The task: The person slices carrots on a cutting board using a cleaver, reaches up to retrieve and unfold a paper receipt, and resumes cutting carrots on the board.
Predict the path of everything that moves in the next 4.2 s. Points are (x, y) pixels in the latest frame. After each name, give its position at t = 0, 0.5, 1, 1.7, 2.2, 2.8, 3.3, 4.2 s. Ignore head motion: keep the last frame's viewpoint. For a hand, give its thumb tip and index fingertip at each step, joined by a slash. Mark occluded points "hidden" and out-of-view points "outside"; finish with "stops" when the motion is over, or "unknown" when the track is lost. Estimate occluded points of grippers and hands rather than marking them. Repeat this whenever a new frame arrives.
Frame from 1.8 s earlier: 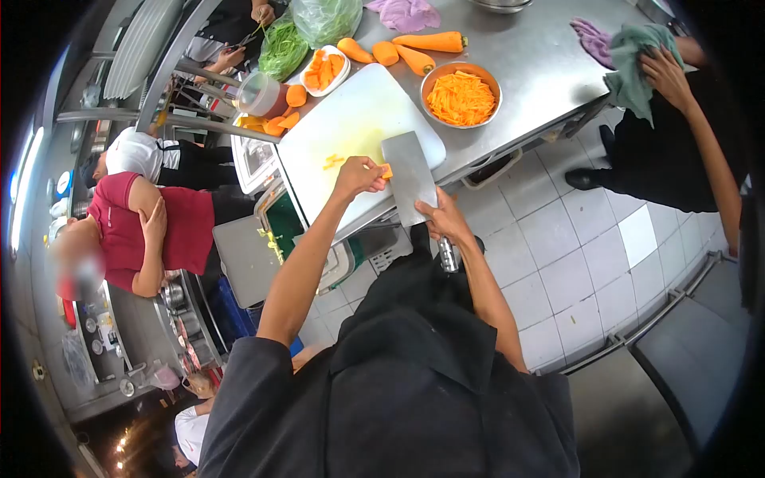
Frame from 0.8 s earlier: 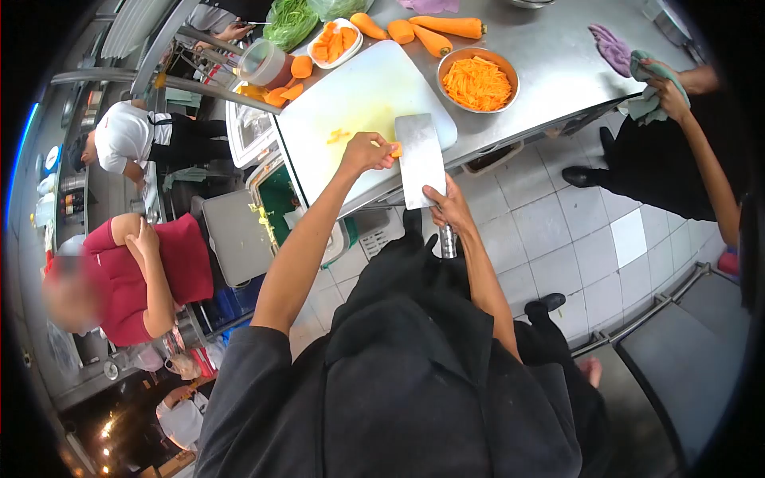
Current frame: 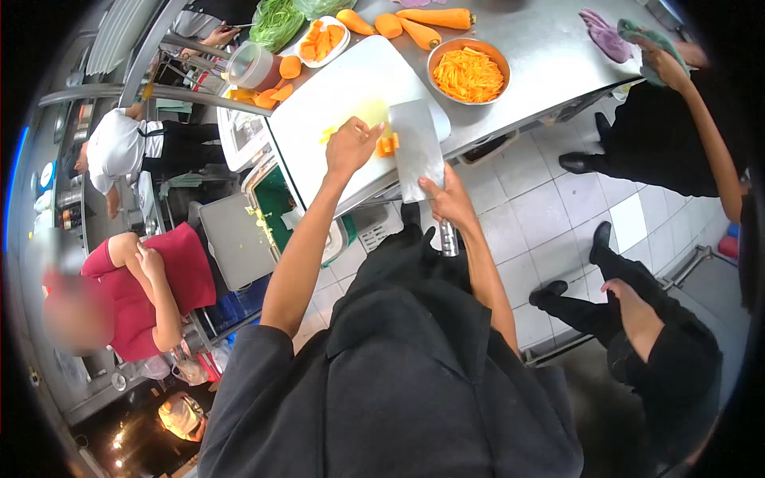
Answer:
steel cleaver: (420, 160) (402, 142) (405, 136) (471, 185) (444, 174) (445, 173) (442, 170) (453, 171)
trimmed carrot block: (387, 145) (387, 145) (387, 145) (411, 134) stops
left hand: (385, 135)/(367, 139) (320, 134)/(304, 128) (316, 146)/(291, 137) (409, 145)/(402, 126) (411, 135)/(397, 139) stops
right hand: (421, 176)/(425, 163) (405, 160)/(413, 152) (413, 156)/(421, 148) (471, 205)/(475, 199) (448, 195)/(453, 189) (450, 191)/(454, 180) (448, 187)/(455, 179) (456, 186)/(462, 172)

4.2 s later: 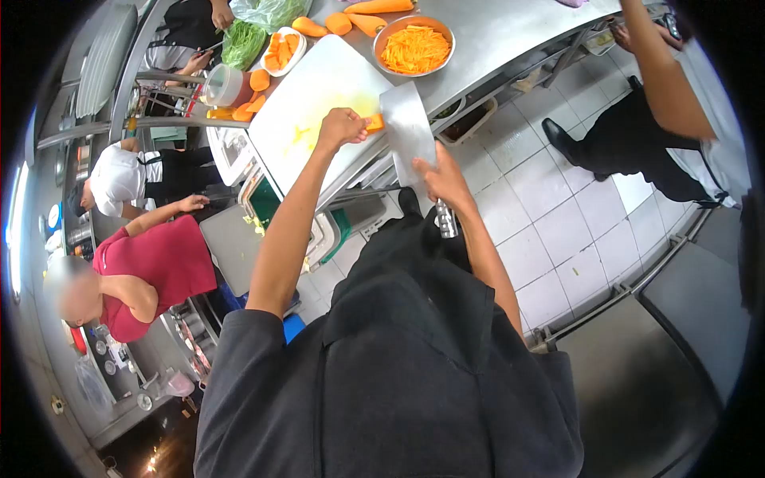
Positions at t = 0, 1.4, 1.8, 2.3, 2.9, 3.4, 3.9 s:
steel cleaver: (411, 141) (401, 136) (397, 131) (404, 133) (397, 132) (374, 119) (415, 109)
left hand: (371, 115)/(361, 122) (370, 117)/(362, 123) (369, 117)/(362, 123) (367, 116)/(359, 123) (366, 118)/(357, 124) (352, 98)/(326, 91) (347, 141)/(330, 119)
right hand: (415, 155)/(421, 142) (407, 149)/(408, 138) (402, 143)/(404, 134) (409, 148)/(411, 138) (401, 149)/(403, 139) (378, 137)/(381, 126) (424, 130)/(428, 117)

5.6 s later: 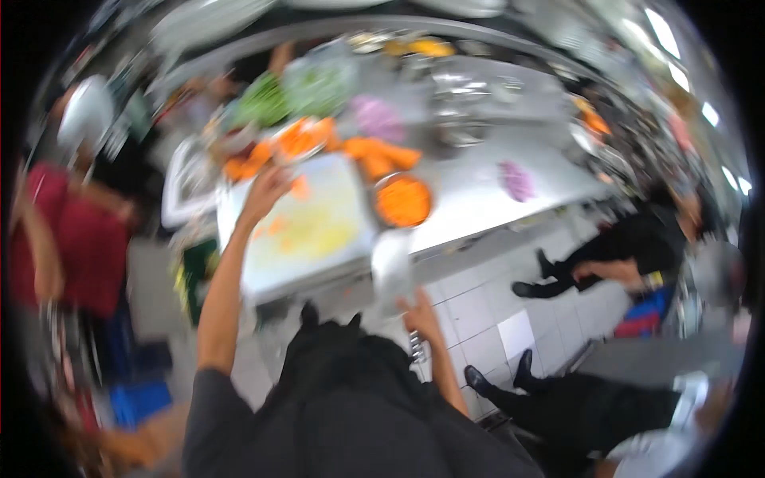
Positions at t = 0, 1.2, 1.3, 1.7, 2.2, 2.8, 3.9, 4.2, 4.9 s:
steel cleaver: (394, 277) (381, 284) (380, 285) (377, 285) (374, 285) (371, 284) (365, 294) stops
trimmed carrot block: (298, 186) (295, 200) (295, 200) (293, 206) (292, 207) (288, 214) (272, 250) stops
left hand: (292, 179)/(292, 169) (294, 183)/(291, 185) (293, 184)/(289, 187) (291, 190)/(289, 193) (291, 192)/(290, 196) (286, 198)/(287, 202) (268, 237)/(266, 238) stops
right hand: (400, 300)/(407, 285) (384, 300)/(390, 293) (382, 300)/(389, 292) (379, 300)/(386, 291) (378, 301)/(384, 290) (374, 299)/(381, 288) (369, 310)/(377, 297) stops

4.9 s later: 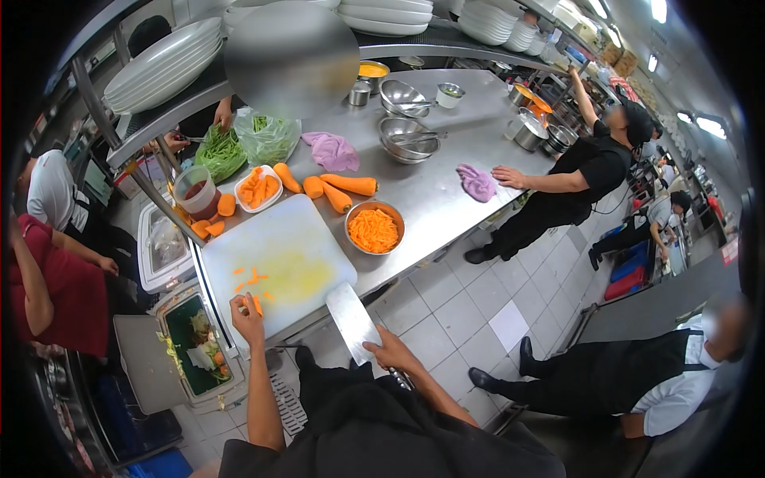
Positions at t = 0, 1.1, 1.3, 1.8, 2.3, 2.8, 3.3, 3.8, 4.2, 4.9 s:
steel cleaver: (356, 329) (352, 323) (357, 321) (349, 319) (329, 294) (318, 274) (321, 269) (333, 277) (325, 281) (315, 285)
trimmed carrot block: (256, 305) (252, 264) (256, 241) (266, 183) hidden hidden hidden hidden hidden hidden
thin carrot strips: (255, 278) (255, 278) (255, 278) (255, 278) (255, 278) (255, 278) (255, 278) (302, 282) stops
left hand: (247, 292)/(246, 296) (239, 263)/(241, 254) (252, 233)/(246, 227) (265, 178)/(259, 167) (227, 225)/(223, 218) (221, 303)/(219, 299) (252, 280)/(248, 276) (302, 279)/(301, 277) (296, 279)/(295, 277) (297, 283)/(298, 278)
right hand: (364, 341)/(368, 328) (360, 336)/(361, 326) (366, 337)/(366, 324) (352, 334)/(362, 324) (334, 311)/(343, 296) (329, 293)/(333, 283) (336, 297)/(336, 284) (345, 300)/(351, 289) (343, 304)/(346, 297) (343, 304)/(341, 295)

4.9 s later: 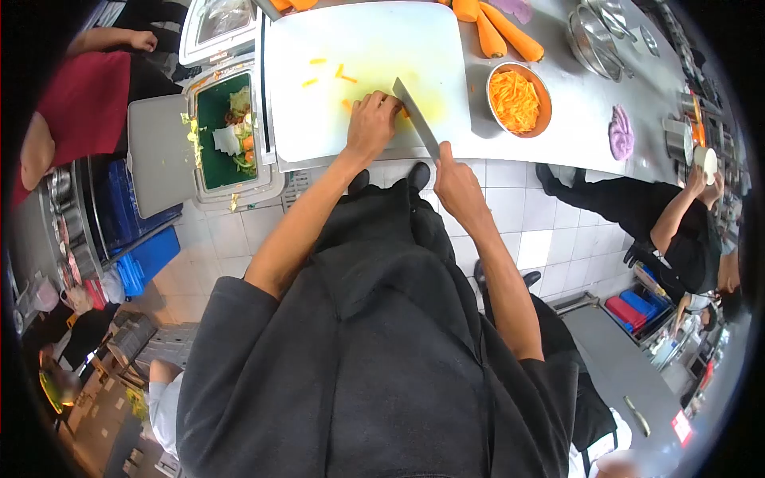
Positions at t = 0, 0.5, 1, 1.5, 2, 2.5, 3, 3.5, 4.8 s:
steel cleaver: (420, 124) (428, 118) (425, 143) (422, 138) (413, 132) (410, 124) (415, 146) (452, 151) (546, 171)
thin carrot strips: (402, 112) (397, 110) (379, 111) (395, 112) (395, 110) (393, 108) (401, 107) (409, 105) (565, 129)
left hand: (393, 107)/(398, 102) (390, 106)/(391, 102) (374, 106)/(373, 100) (392, 111)/(394, 105) (390, 102)/(391, 101) (386, 103)/(388, 102) (352, 80)/(352, 72) (380, 101)/(377, 79) (550, 81)/(557, 70)
right hand: (441, 166)/(444, 154) (443, 153)/(453, 139) (433, 174)/(445, 163) (429, 175)/(441, 167) (426, 171)/(434, 166) (420, 157)/(433, 148) (420, 178)/(432, 169) (449, 173)/(458, 174) (539, 184)/(544, 182)

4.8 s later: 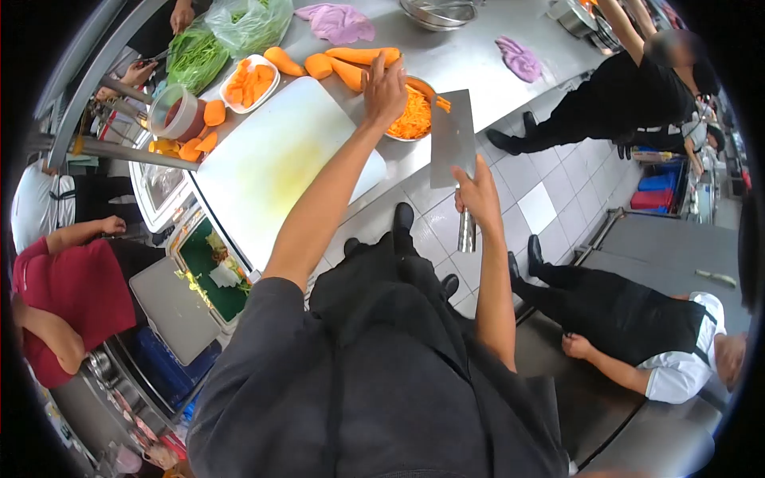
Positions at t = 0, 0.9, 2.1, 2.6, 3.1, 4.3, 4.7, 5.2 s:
steel cleaver: (453, 148) (437, 155) (462, 199) (474, 171) (490, 162) (365, 169) (343, 161) (343, 157)
carrot wedge: (207, 142) (207, 142) (207, 142) (207, 142) (207, 142) (204, 140) (220, 146) (267, 147)
left hand: (408, 74)/(407, 59) (356, 169)/(354, 165) (342, 152)/(338, 151) (336, 159)/(333, 154) (347, 148)/(341, 145) (213, 134)/(207, 125) (211, 142)/(220, 123) (270, 152)/(267, 134)
right hand: (454, 163)/(460, 158) (449, 188)/(454, 176) (478, 232)/(475, 216) (491, 197)/(487, 182) (504, 186)/(501, 171) (385, 193)/(386, 181) (363, 181)/(364, 172) (360, 178)/(361, 169)

